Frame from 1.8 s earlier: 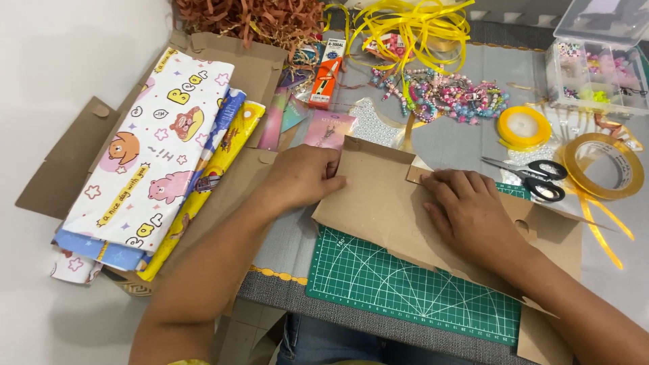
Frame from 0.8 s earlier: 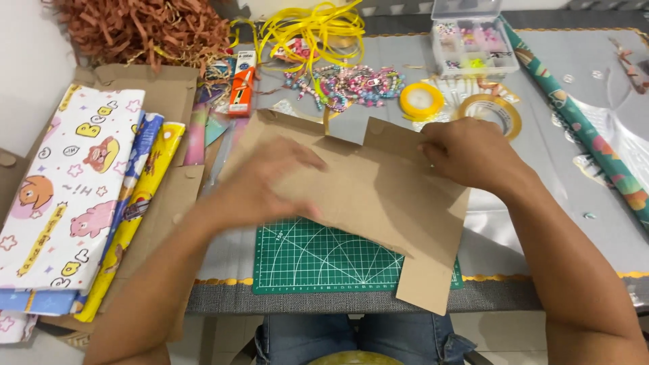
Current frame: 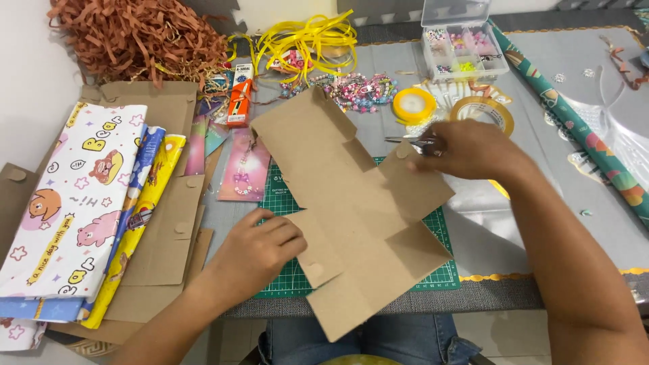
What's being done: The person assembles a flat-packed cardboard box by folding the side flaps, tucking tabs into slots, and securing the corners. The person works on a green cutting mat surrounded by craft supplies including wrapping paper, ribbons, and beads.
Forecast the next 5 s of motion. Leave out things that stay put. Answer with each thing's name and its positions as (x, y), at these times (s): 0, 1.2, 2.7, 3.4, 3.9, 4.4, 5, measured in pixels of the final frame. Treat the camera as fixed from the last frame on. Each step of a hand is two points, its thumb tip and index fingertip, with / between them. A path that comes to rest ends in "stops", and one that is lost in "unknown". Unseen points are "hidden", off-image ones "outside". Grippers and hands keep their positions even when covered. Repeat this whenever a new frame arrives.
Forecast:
brown cardboard box: (350, 208) (347, 169) (337, 168) (338, 164) (342, 153) (342, 144) (336, 149)
left hand: (285, 234)/(296, 247) (295, 117)/(284, 92) (274, 194)/(281, 192) (278, 196)/(287, 194) (275, 194)/(283, 199) (291, 202)/(288, 206) (334, 218)/(340, 193)
right hand: (408, 164)/(438, 154) (406, 150)/(401, 127) (454, 207)/(417, 214) (354, 258)/(339, 235) (355, 211)/(369, 217) (389, 168)/(393, 172) (340, 230)/(340, 207)

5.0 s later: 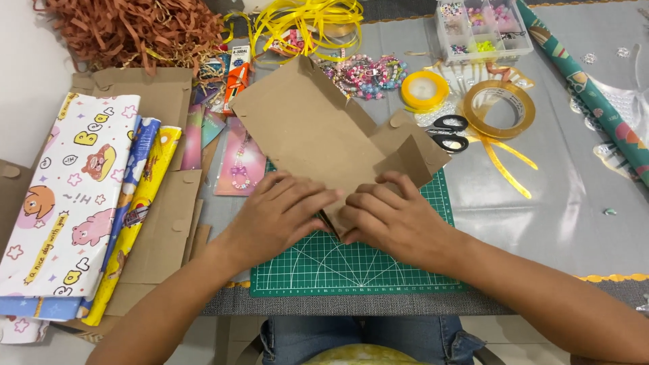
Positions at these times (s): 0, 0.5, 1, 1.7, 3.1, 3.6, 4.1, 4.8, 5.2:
brown cardboard box: (335, 147) (327, 141) (335, 134) (329, 139) (323, 146) (327, 134) (322, 144) (327, 141) (329, 142)
left hand: (332, 221)/(339, 195) (350, 211)/(344, 197) (300, 196)/(318, 155) (316, 180)/(321, 177) (355, 217)/(348, 190) (328, 179)/(327, 177) (322, 191)/(331, 184) (338, 189)/(344, 184) (338, 189)/(343, 184)
right hand: (339, 233)/(339, 209) (357, 246)/(366, 193) (383, 200)/(385, 187) (404, 185)/(390, 174) (350, 202)/(359, 198) (360, 179)/(365, 174) (340, 208)/(356, 219) (349, 193)/(355, 207) (350, 196)/(356, 208)

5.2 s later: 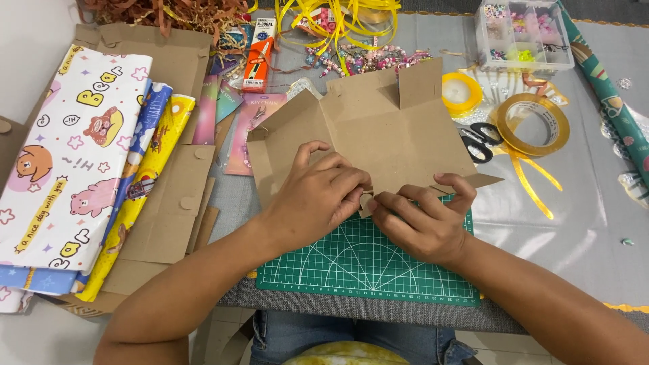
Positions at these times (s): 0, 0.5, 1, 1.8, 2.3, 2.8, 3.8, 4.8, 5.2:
brown cardboard box: (360, 138) (357, 138) (362, 137) (360, 137) (360, 135) (361, 135) (338, 129) (322, 131) (308, 134)
left hand: (362, 189)/(368, 184) (362, 193)/(370, 187) (361, 191)/(361, 190) (364, 195)/(367, 194) (362, 194)/(368, 194) (366, 187)/(366, 184) (366, 197)/(373, 168) (371, 174)/(372, 160) (350, 172)/(359, 167)
right hand: (375, 198)/(380, 210) (371, 195)/(370, 199) (371, 193)/(374, 203) (374, 190)/(382, 209) (370, 202)/(374, 205) (368, 190)/(376, 190) (418, 193)/(418, 186) (389, 173)/(384, 168) (379, 183)/(376, 180)

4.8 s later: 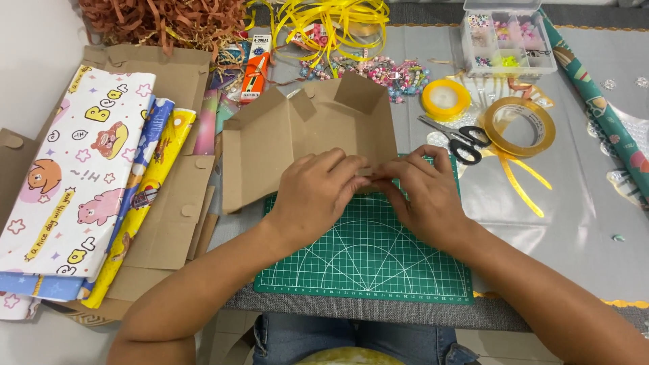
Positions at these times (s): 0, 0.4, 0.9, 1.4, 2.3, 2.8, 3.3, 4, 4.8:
brown cardboard box: (314, 139) (302, 142) (298, 142) (298, 141) (299, 144) (304, 141) (383, 167) (348, 132) (354, 130)
left hand: (363, 178)/(363, 165) (342, 177)/(352, 172) (356, 176)/(358, 180) (358, 177)/(364, 178) (368, 188)/(376, 187) (353, 197)/(358, 189) (330, 210)/(325, 219) (282, 105)/(308, 77) (325, 172)/(326, 170)
right hand: (380, 177)/(374, 172) (371, 187)/(368, 184) (376, 191)/(369, 194) (380, 188)/(371, 198) (377, 183)/(383, 194) (365, 195)/(372, 192) (451, 114)/(441, 102) (423, 160)/(407, 134) (388, 157)/(387, 149)

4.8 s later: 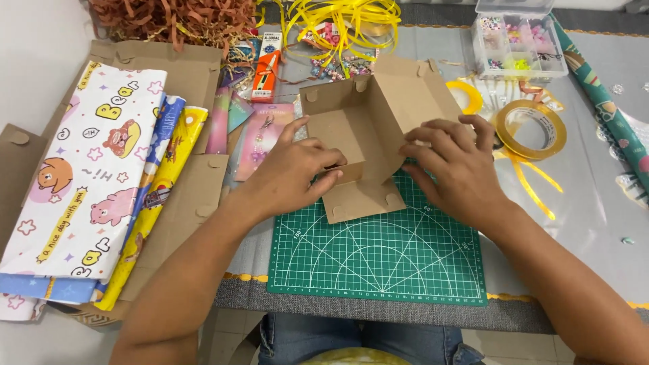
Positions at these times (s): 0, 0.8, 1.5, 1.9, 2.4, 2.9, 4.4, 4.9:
brown cardboard box: (370, 132) (376, 123) (379, 115) (380, 115) (382, 114) (385, 121) stops
left hand: (340, 173)/(340, 171) (339, 161)/(346, 157) (336, 174)/(342, 169) (348, 181)/(349, 178) (343, 169)/(345, 171) (352, 176)/(352, 179) (358, 181)/(355, 186) (356, 179)/(356, 184)
right hand: (403, 159)/(404, 151) (367, 206)/(372, 202) (384, 160)/(391, 158) (371, 172)/(371, 167) (366, 177)/(356, 172) (361, 189)/(372, 206) (361, 180)/(368, 195) (354, 191)/(362, 182)

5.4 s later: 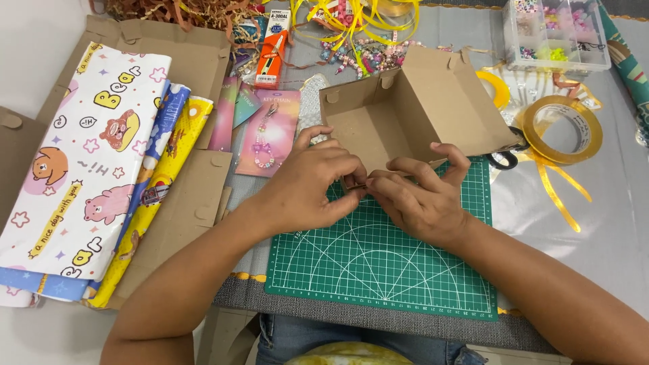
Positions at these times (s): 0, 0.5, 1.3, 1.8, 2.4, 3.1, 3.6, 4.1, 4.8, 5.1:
brown cardboard box: (411, 120) (402, 121) (416, 117) (417, 117) (409, 127) (404, 134) (403, 135) (402, 136) (400, 133) (400, 130)
left hand: (360, 195)/(363, 188) (348, 181)/(343, 184) (424, 161)/(429, 157) (411, 167)/(417, 170) (413, 164)/(413, 172) (414, 170)/(416, 178) (413, 168)/(421, 170) (409, 185)/(417, 186) (406, 194)/(410, 187) (404, 187)/(408, 184)
right hand: (372, 184)/(370, 181) (469, 129)/(460, 143) (420, 180)/(428, 169) (418, 178)/(419, 175) (414, 186)/(421, 200) (418, 191)/(426, 209) (418, 190)/(421, 197) (419, 187)/(419, 199) (423, 176)/(426, 176) (417, 177)/(429, 167)

